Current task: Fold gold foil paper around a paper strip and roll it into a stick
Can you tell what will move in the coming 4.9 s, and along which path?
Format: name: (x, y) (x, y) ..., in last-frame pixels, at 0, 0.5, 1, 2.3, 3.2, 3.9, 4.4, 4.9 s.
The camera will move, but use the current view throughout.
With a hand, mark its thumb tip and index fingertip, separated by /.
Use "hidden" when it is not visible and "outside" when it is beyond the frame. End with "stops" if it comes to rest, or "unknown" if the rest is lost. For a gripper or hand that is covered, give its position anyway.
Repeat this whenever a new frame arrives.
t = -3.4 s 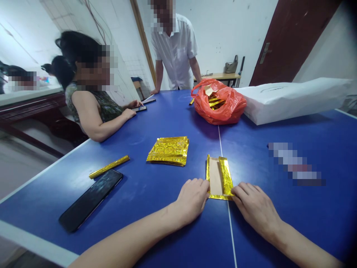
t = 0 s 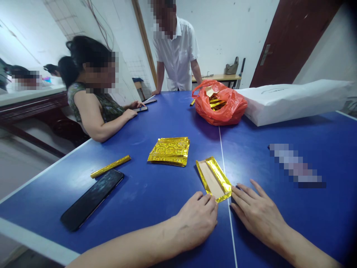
gold foil paper with tan backing: (214, 179) (214, 181) (213, 182) (215, 181) (226, 178) (235, 185) stops
left hand: (219, 219)/(218, 207) (224, 229)/(221, 213) (224, 231)/(221, 213) (221, 226)/(220, 208) (229, 232)/(230, 208) (225, 227)/(222, 203) stops
right hand: (234, 200)/(228, 193) (230, 218)/(218, 210) (236, 201)/(226, 192) (236, 202)/(228, 195) (232, 211)/(224, 203) (231, 221)/(218, 203) (238, 214)/(233, 199) (244, 205)/(246, 201)

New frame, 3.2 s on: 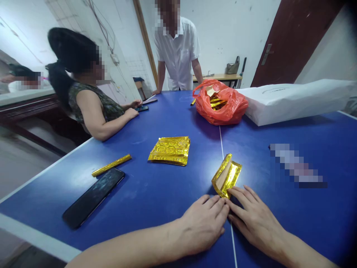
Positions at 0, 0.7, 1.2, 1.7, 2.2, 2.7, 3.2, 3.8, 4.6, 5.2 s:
gold foil paper with tan backing: (226, 177) (235, 184) (235, 184) (233, 184) (229, 181) (230, 183) (230, 183) (231, 184) (230, 182) (224, 182)
left hand: (229, 230)/(230, 207) (225, 225)/(222, 202) (227, 226)/(222, 202) (226, 226)/(222, 202) (219, 216)/(214, 201) (220, 216)/(217, 199) (221, 216)/(217, 200) (221, 215)/(220, 197) (221, 215)/(216, 193) (215, 205)/(215, 203)
right hand: (232, 210)/(224, 202) (231, 220)/(218, 202) (238, 213)/(233, 199) (244, 205)/(246, 200) (237, 208)/(235, 194) (227, 230)/(218, 198) (231, 213)/(233, 191) (225, 227)/(218, 198) (233, 211)/(235, 195) (239, 200)/(227, 195)

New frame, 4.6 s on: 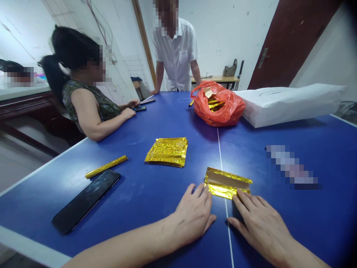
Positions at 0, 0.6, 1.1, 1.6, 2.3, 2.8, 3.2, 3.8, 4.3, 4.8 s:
gold foil paper with tan backing: (228, 184) (221, 184) (221, 185) (234, 196) (234, 196) (219, 187) (215, 184) (229, 193) (226, 195) (216, 183)
left hand: (218, 218)/(213, 195) (212, 207)/(212, 206) (209, 202)/(210, 205) (220, 213)/(219, 214) (218, 211)/(216, 216) (201, 197)/(202, 202) (194, 192)/(197, 196) (211, 203)/(210, 207) (214, 210)/(212, 213) (195, 189)/(196, 192)
right hand: (230, 213)/(232, 197) (236, 203)/(224, 197) (233, 199)/(222, 196) (227, 207)/(221, 207) (227, 209)/(220, 209) (239, 196)/(232, 199) (241, 193)/(237, 198) (229, 205)/(223, 200) (231, 206)/(222, 207) (239, 195)/(235, 199)

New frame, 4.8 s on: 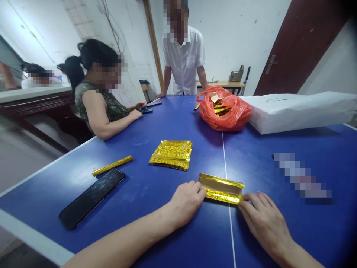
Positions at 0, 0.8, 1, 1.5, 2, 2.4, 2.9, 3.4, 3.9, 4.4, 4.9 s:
gold foil paper with tan backing: (221, 189) (212, 194) (209, 196) (220, 191) stops
left hand: (198, 194)/(199, 197) (225, 222)/(221, 224) (224, 223)/(219, 224) (218, 214)/(217, 213) (216, 211)/(217, 208) (213, 207)/(212, 206) (212, 204)/(212, 206) (212, 205)/(213, 206) (211, 206)/(211, 207) (210, 205)/(207, 207) (210, 204)/(205, 207)
right hand: (245, 203)/(240, 207) (232, 218)/(229, 227) (232, 221)/(229, 230) (243, 211)/(234, 209) (244, 211)/(230, 207) (241, 210)/(229, 205) (242, 212)/(230, 210) (241, 210)/(233, 210) (238, 209)/(236, 213) (238, 206)/(240, 215) (237, 204)/(241, 213)

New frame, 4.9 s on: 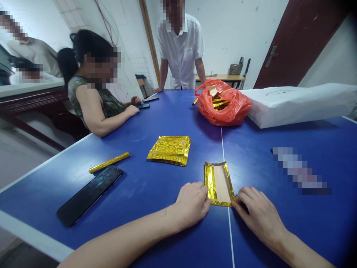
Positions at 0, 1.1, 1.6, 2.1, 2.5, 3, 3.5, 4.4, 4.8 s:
left hand: (209, 199)/(204, 201) (214, 209)/(215, 207) (214, 210)/(215, 207) (210, 211)/(213, 206) (208, 211)/(211, 207) (208, 212)/(211, 208) (209, 213)/(209, 208) (214, 223)/(216, 207) (214, 222)/(214, 209)
right hand: (235, 198)/(240, 206) (238, 205)/(226, 202) (226, 216)/(220, 204) (232, 209)/(225, 201) (235, 207)/(228, 200) (233, 210)/(223, 199) (236, 207)/(228, 202) (234, 204)/(227, 192) (230, 208)/(223, 196)

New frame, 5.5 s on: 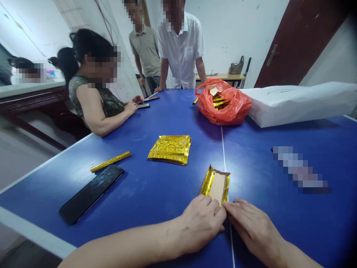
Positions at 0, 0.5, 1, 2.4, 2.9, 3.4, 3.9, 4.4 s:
gold foil paper with tan backing: (215, 189) (221, 187) (225, 186) (229, 188) (227, 186) (227, 185) stops
left hand: (225, 227)/(221, 215) (217, 213)/(217, 214) (215, 212)/(216, 213) (209, 198)/(211, 199) (212, 200)/(210, 201) (210, 196)/(211, 198) (206, 193)/(209, 196) (205, 193)/(208, 197)
right hand: (236, 216)/(221, 206) (236, 217)/(222, 208) (234, 219)/(221, 210) (233, 210)/(223, 205) (239, 199)/(230, 199) (235, 198)/(230, 200) (242, 197)/(235, 195) (248, 197)/(243, 195)

